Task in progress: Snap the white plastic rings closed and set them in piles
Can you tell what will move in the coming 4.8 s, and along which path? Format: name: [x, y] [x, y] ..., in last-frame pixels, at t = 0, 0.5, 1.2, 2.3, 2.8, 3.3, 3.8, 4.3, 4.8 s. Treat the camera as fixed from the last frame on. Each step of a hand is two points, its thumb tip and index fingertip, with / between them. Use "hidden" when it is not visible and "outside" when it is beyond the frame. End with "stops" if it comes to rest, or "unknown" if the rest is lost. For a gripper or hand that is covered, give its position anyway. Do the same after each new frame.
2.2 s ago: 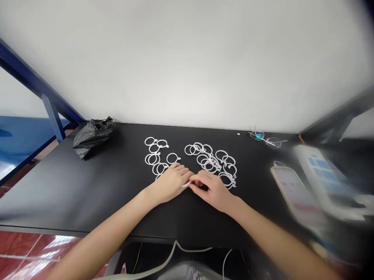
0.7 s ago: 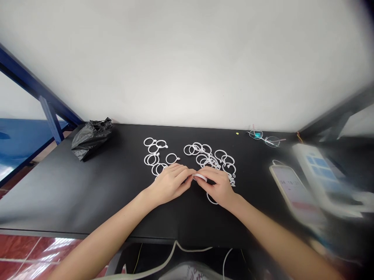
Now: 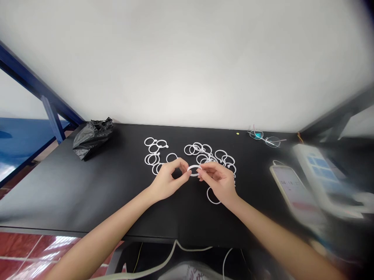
white plastic ring: [195, 170] [192, 174] [186, 169] [170, 159] [170, 158] [170, 158] [170, 158] hidden hidden
white plastic ring: hidden hidden hidden [202, 167] [198, 174] [192, 164] [185, 179] [168, 160] [169, 159]
left hand: [190, 170]/[188, 172] [197, 185]/[199, 167] [192, 175]/[192, 167] [176, 162]/[178, 159] [197, 175]/[197, 179] [191, 166]/[190, 173] [195, 180]/[191, 178] [180, 159]/[173, 159] [174, 158]/[169, 158]
right hand: [199, 172]/[199, 169] [199, 174]/[199, 173] [198, 173]/[194, 168] [200, 172]/[195, 172] [201, 173]/[199, 172] [201, 175]/[199, 168] [197, 182]/[190, 181] [200, 169]/[198, 154] [202, 162]/[200, 158]

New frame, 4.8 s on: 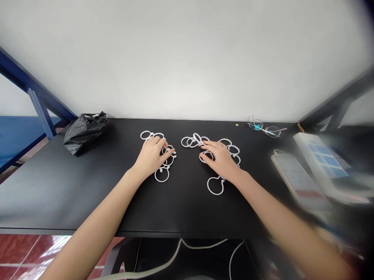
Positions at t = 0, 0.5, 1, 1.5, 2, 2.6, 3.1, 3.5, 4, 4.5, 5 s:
white plastic ring: [198, 138] [198, 144] [199, 148] [205, 146] [200, 161] [203, 165] [203, 162] [199, 165] [195, 169] [187, 163] [187, 163]
white plastic ring: hidden hidden hidden [205, 152] [201, 170] [204, 180] [199, 179] stops
left hand: [172, 150]/[166, 150] [171, 148]/[168, 147] [182, 154]/[182, 155] [188, 158]/[192, 146] [195, 169]/[201, 151] [199, 171]/[199, 165] [197, 170]/[197, 174] [196, 169]/[200, 152] [206, 182]/[204, 156] [192, 164]/[191, 158] [192, 167]/[194, 155]
right hand: [202, 153]/[200, 149] [199, 156]/[195, 151] [205, 152]/[202, 152] [214, 147]/[208, 147] [207, 157]/[201, 156] [206, 158]/[203, 157] [209, 157]/[202, 152] [203, 159]/[196, 159] [192, 168]/[198, 160] [195, 173]/[191, 167] [199, 170]/[195, 166]

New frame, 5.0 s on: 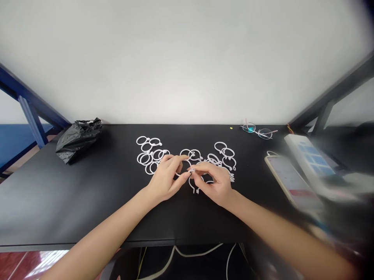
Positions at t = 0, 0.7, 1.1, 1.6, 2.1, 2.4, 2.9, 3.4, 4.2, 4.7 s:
white plastic ring: [183, 168] [181, 170] [182, 171] [180, 173] [179, 173] [179, 172] [168, 156] hidden hidden hidden
white plastic ring: [186, 155] [186, 155] [186, 155] [186, 155] [186, 155] [186, 155] [186, 155] [186, 162] [178, 170] [177, 170]
left hand: [188, 172]/[190, 160] [189, 177]/[187, 166] [185, 173]/[189, 163] [185, 171]/[187, 170] [186, 171]/[186, 171] [187, 170]/[186, 171] [179, 157]/[173, 154] [174, 156]/[172, 157] [180, 167]/[185, 165] [183, 166]/[182, 169]
right hand: [195, 174]/[191, 170] [193, 176]/[189, 173] [192, 176]/[188, 174] [190, 178]/[186, 176] [190, 178]/[186, 178] [190, 178]/[186, 178] [191, 168]/[187, 158] [194, 163]/[191, 165] [188, 174]/[185, 171] [188, 173]/[187, 176]

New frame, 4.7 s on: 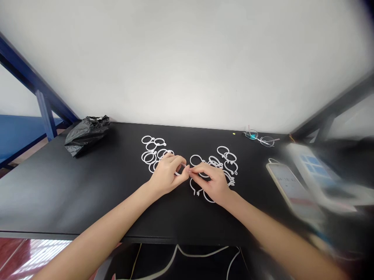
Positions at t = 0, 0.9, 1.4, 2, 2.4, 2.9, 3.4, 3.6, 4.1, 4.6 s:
white plastic ring: [182, 170] [173, 160] [173, 161] hidden hidden hidden hidden hidden hidden hidden
white plastic ring: [196, 160] [196, 160] [202, 166] [208, 159] [211, 157] [198, 172] [190, 171] [188, 172] [184, 179] [181, 170]
left hand: [188, 166]/[186, 169] [184, 163]/[179, 159] [182, 162]/[180, 157] [183, 161]/[182, 155] [179, 154]/[179, 148] [199, 182]/[199, 166] [188, 174]/[179, 177] [189, 172]/[192, 166] [187, 174]/[189, 179] [189, 168]/[186, 169]
right hand: [192, 173]/[190, 176] [193, 173]/[191, 165] [198, 167]/[197, 173] [204, 163]/[199, 163] [203, 170]/[198, 168] [194, 179]/[187, 178] [198, 176]/[194, 169] [197, 176]/[192, 176] [194, 183]/[192, 185] [193, 178]/[191, 174]

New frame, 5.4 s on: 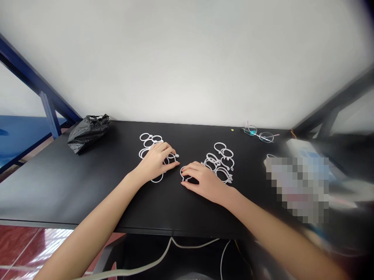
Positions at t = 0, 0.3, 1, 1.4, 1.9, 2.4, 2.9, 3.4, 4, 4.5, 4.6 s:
white plastic ring: [187, 173] [184, 170] [186, 174] [189, 167] [183, 163] [182, 161] [177, 172] [174, 161] stops
left hand: [178, 162]/[176, 155] [181, 162]/[179, 156] [185, 167]/[184, 168] [184, 163]/[187, 162] [184, 165]/[175, 170] [186, 165]/[181, 161] [186, 170]/[179, 175] [185, 166]/[179, 163] [183, 165]/[178, 161] [184, 166]/[182, 162] [184, 165]/[182, 161]
right hand: [183, 183]/[182, 180] [183, 179]/[181, 179] [181, 180]/[183, 179] [187, 171]/[185, 176] [192, 168]/[189, 165] [190, 167]/[189, 166] [185, 174]/[183, 180] [191, 164]/[188, 163] [200, 162]/[193, 161] stops

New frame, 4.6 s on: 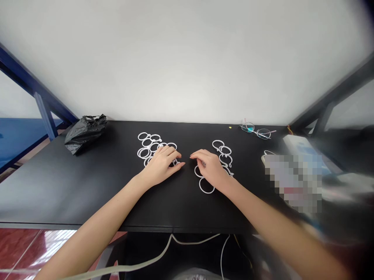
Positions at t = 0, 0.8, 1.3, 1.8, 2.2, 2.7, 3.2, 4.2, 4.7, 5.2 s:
white plastic ring: [202, 163] [187, 165] [183, 153] [175, 163] [177, 165] [177, 165] [174, 161] stops
left hand: [183, 163]/[181, 159] [186, 163]/[187, 168] [183, 156]/[178, 161] [188, 165]/[183, 164] [186, 163]/[181, 165] [186, 164]/[180, 163] stops
right hand: [200, 159]/[189, 160] [191, 167]/[184, 170] [190, 163]/[186, 158] [187, 169]/[181, 164] [186, 167]/[183, 169] [188, 164]/[187, 164] [193, 163]/[190, 162] [192, 163]/[189, 163] stops

